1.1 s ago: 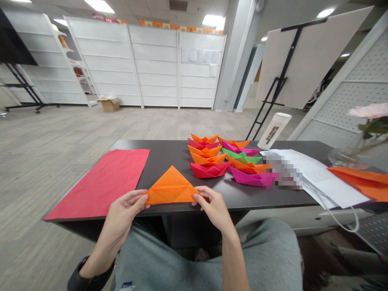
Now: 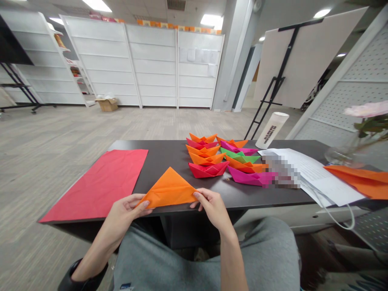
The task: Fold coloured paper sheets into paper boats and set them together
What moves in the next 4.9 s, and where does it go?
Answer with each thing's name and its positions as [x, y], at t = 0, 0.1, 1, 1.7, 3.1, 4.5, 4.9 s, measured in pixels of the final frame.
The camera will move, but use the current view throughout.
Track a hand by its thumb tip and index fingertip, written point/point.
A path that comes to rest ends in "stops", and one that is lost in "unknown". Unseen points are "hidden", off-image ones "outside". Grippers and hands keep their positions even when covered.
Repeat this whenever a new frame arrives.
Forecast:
orange folded paper boat: [170, 191] [169, 192] [167, 190] [169, 186] [168, 185] [156, 193] [154, 202]
left hand: [152, 202]/[152, 198] [154, 203]/[156, 200] [150, 202]/[152, 203] [147, 198]/[151, 196] [143, 193]/[147, 193] [155, 205]/[156, 202] [157, 207]/[158, 207]
right hand: [194, 191]/[188, 196] [195, 190]/[188, 192] [193, 190]/[192, 195] [189, 194]/[188, 193] [193, 190]/[191, 196] [162, 218]/[164, 193] [157, 217]/[152, 211]

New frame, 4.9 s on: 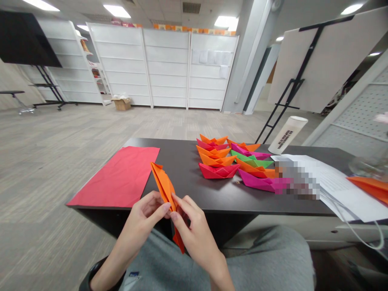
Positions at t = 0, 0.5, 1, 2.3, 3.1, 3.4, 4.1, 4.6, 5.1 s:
orange folded paper boat: [167, 197] [166, 189] [166, 199] [178, 219] [175, 225] [174, 218] [176, 203] [177, 204] [177, 199]
left hand: [171, 202]/[171, 202] [168, 204]/[170, 201] [166, 209]/[169, 206] [163, 215]/[170, 208] [160, 212]/[166, 212] [158, 199]/[167, 200] [153, 201]/[169, 201] [163, 213]/[174, 208] [163, 207]/[169, 205]
right hand: [171, 211]/[165, 205] [173, 209]/[172, 194] [185, 205]/[176, 202] [183, 209]/[181, 202] [189, 209]/[182, 205] [193, 204]/[182, 196] [197, 204]/[178, 195] [193, 210]/[176, 201] [189, 210]/[180, 201]

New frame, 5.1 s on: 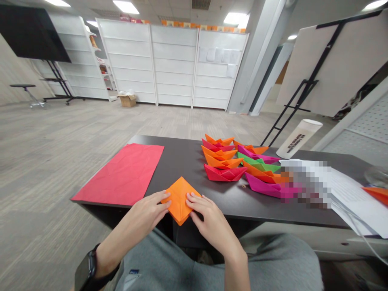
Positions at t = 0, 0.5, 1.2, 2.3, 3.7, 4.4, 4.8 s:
orange folded paper boat: [181, 200] [181, 205] [183, 206] [174, 186] [180, 193] stops
left hand: [167, 208]/[172, 206] [167, 201]/[172, 201] [177, 220]/[184, 203] [168, 195]/[164, 193] [166, 200]/[172, 198] [177, 212]/[184, 197] [170, 220]/[183, 197]
right hand: [192, 212]/[183, 203] [195, 206]/[185, 205] [190, 208]/[177, 197] [185, 226]/[178, 202] [192, 204]/[186, 205] [193, 199]/[186, 198] [189, 222]/[180, 201]

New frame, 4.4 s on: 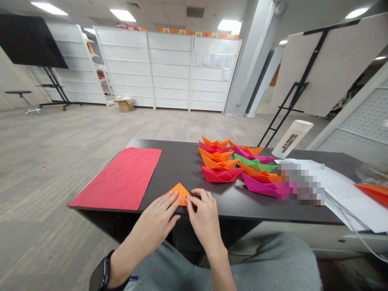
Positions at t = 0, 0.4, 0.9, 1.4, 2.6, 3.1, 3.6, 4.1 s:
orange folded paper boat: [179, 195] [180, 195] [180, 196] [177, 199] [169, 197] [171, 199] [167, 192] [172, 197]
left hand: [175, 214]/[182, 199] [168, 222]/[181, 200] [156, 223]/[168, 200] [156, 215]/[165, 208] [166, 202]/[170, 196] [170, 203]/[169, 192] [166, 195]/[164, 182] [160, 202]/[162, 195]
right hand: [191, 201]/[184, 200] [187, 224]/[178, 203] [202, 219]/[192, 205] [189, 219]/[176, 209] [172, 210]/[164, 215] [175, 209]/[169, 212] [172, 202]/[167, 202] [187, 201]/[187, 188]

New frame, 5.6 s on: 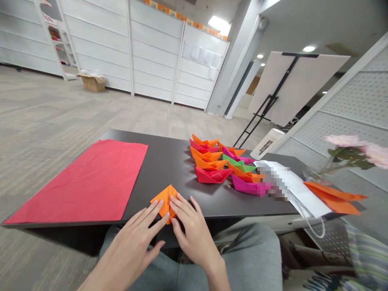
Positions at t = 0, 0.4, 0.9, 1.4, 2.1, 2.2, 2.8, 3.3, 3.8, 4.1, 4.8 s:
orange folded paper boat: [167, 202] [169, 201] [166, 202] [167, 210] [165, 234] [165, 235] [168, 244] [172, 227] [169, 209] [167, 206] [163, 205]
left hand: [159, 233]/[171, 214] [154, 231]/[169, 213] [155, 238]/[170, 219] [155, 213]/[157, 205] [154, 220]/[149, 210] [154, 221]/[150, 212] [151, 231]/[150, 217] [147, 215]/[143, 209] [137, 206]/[131, 204] [136, 204]/[129, 201] [147, 208]/[143, 200]
right hand: [175, 220]/[165, 202] [181, 223]/[173, 205] [175, 221]/[166, 209] [180, 217]/[179, 205] [181, 223]/[173, 224] [181, 223]/[171, 230] [191, 216]/[183, 225] [200, 207]/[190, 209] [197, 208]/[193, 210] [198, 204]/[194, 202] [191, 208]/[189, 202]

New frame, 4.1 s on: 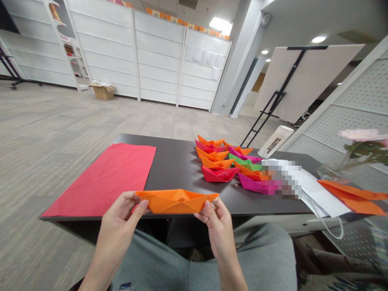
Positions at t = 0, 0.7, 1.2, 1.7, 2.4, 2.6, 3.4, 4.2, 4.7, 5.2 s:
orange folded paper boat: [177, 202] [174, 201] [175, 211] [180, 203] [222, 195] [223, 193] [222, 190] stops
left hand: [149, 200]/[143, 198] [159, 204]/[155, 198] [166, 209]/[162, 206] [158, 202]/[160, 202] [208, 197]/[195, 173] [208, 193]/[207, 176] [206, 193]/[202, 172] [207, 194]/[208, 180] [208, 196]/[206, 197] [208, 191]/[203, 177]
right hand: [207, 200]/[202, 199] [199, 204]/[198, 199] [178, 212]/[178, 208] [201, 200]/[194, 199] [244, 199]/[255, 183] [241, 197]/[248, 182] [240, 199]/[247, 184] [242, 204]/[235, 198] [240, 205]/[234, 199] [242, 198]/[247, 186]

